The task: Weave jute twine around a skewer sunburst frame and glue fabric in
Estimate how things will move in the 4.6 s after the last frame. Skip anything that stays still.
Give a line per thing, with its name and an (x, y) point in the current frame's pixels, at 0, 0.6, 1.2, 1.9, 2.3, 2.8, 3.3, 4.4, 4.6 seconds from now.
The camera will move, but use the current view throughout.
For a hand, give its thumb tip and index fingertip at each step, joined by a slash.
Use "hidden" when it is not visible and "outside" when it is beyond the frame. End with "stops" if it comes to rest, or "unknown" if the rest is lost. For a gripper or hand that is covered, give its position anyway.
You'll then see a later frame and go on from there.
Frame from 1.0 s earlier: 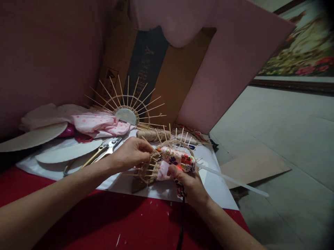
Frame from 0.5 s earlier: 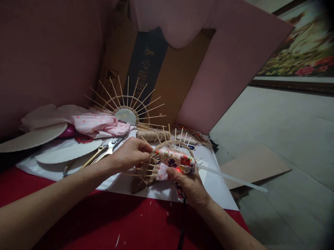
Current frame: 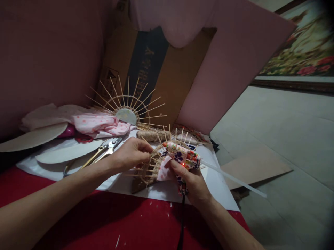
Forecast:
floral-patterned hot glue gun: (183, 157) (179, 160) (177, 160) (176, 163) stops
right hand: (171, 161)/(169, 152) (167, 164)/(167, 175) (166, 165)/(163, 155) (165, 169)/(162, 163) (163, 169)/(159, 162) (161, 170)/(159, 167) stops

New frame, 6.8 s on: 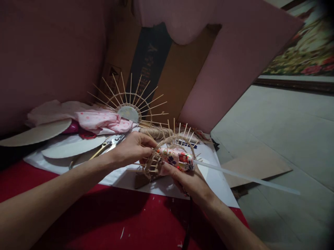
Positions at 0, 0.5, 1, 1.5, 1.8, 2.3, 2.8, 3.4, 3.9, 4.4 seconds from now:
floral-patterned hot glue gun: (177, 160) (176, 159) (176, 160) (176, 160) (176, 161) (176, 160) (177, 160) (176, 158) (212, 148) (207, 171)
semicircular skewer and twine frame with pink fabric: (169, 153) (169, 154) (169, 153) (169, 153) (169, 154) (169, 153) (169, 153) (169, 153) (171, 154) (167, 132)
left hand: (157, 154)/(161, 154) (157, 154)/(161, 155) (157, 154)/(161, 154) (157, 153)/(161, 153) (157, 154)/(161, 154) (157, 154)/(161, 155) (157, 154)/(161, 155) (154, 154)/(161, 153) (152, 152)/(159, 151) (143, 129)/(145, 126)
right hand: (165, 163)/(166, 164) (165, 164)/(165, 167) (164, 165)/(164, 166) (164, 165)/(163, 165) (164, 166)/(162, 165) (164, 166)/(164, 163) (164, 165)/(163, 164) (164, 162)/(164, 162) (205, 149)/(192, 150) (207, 177)/(203, 174)

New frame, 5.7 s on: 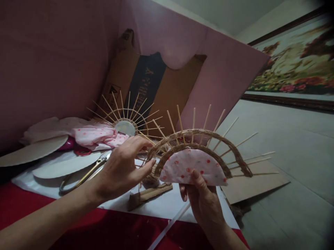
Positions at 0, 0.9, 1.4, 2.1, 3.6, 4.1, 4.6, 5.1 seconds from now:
semicircular skewer and twine frame with pink fabric: (193, 156) (190, 159) (190, 159) (188, 158) stops
left hand: (151, 159)/(156, 148) (145, 159)/(150, 156) (145, 160)/(148, 160) (144, 159)/(150, 157) (143, 159)/(151, 155) stops
right hand: (193, 170)/(191, 173) (193, 174)/(193, 177) (192, 174)/(191, 176) (190, 172)/(187, 178) (190, 174)/(187, 177) (190, 174)/(187, 177) (188, 173)/(186, 177) (189, 174)/(186, 180)

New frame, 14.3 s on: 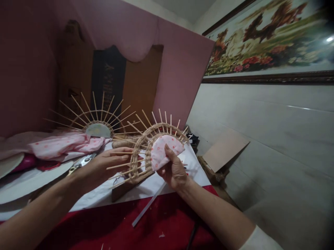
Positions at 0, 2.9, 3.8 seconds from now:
semicircular skewer and twine frame with pink fabric: (162, 144) (174, 134) (172, 135)
small ball of jute twine: hidden (122, 121) (129, 120)
left hand: (132, 157)/(139, 154) (113, 119)/(115, 116) (136, 122)/(138, 123)
right hand: (166, 145)/(161, 153) (170, 138)/(169, 144) (169, 140)/(167, 145)

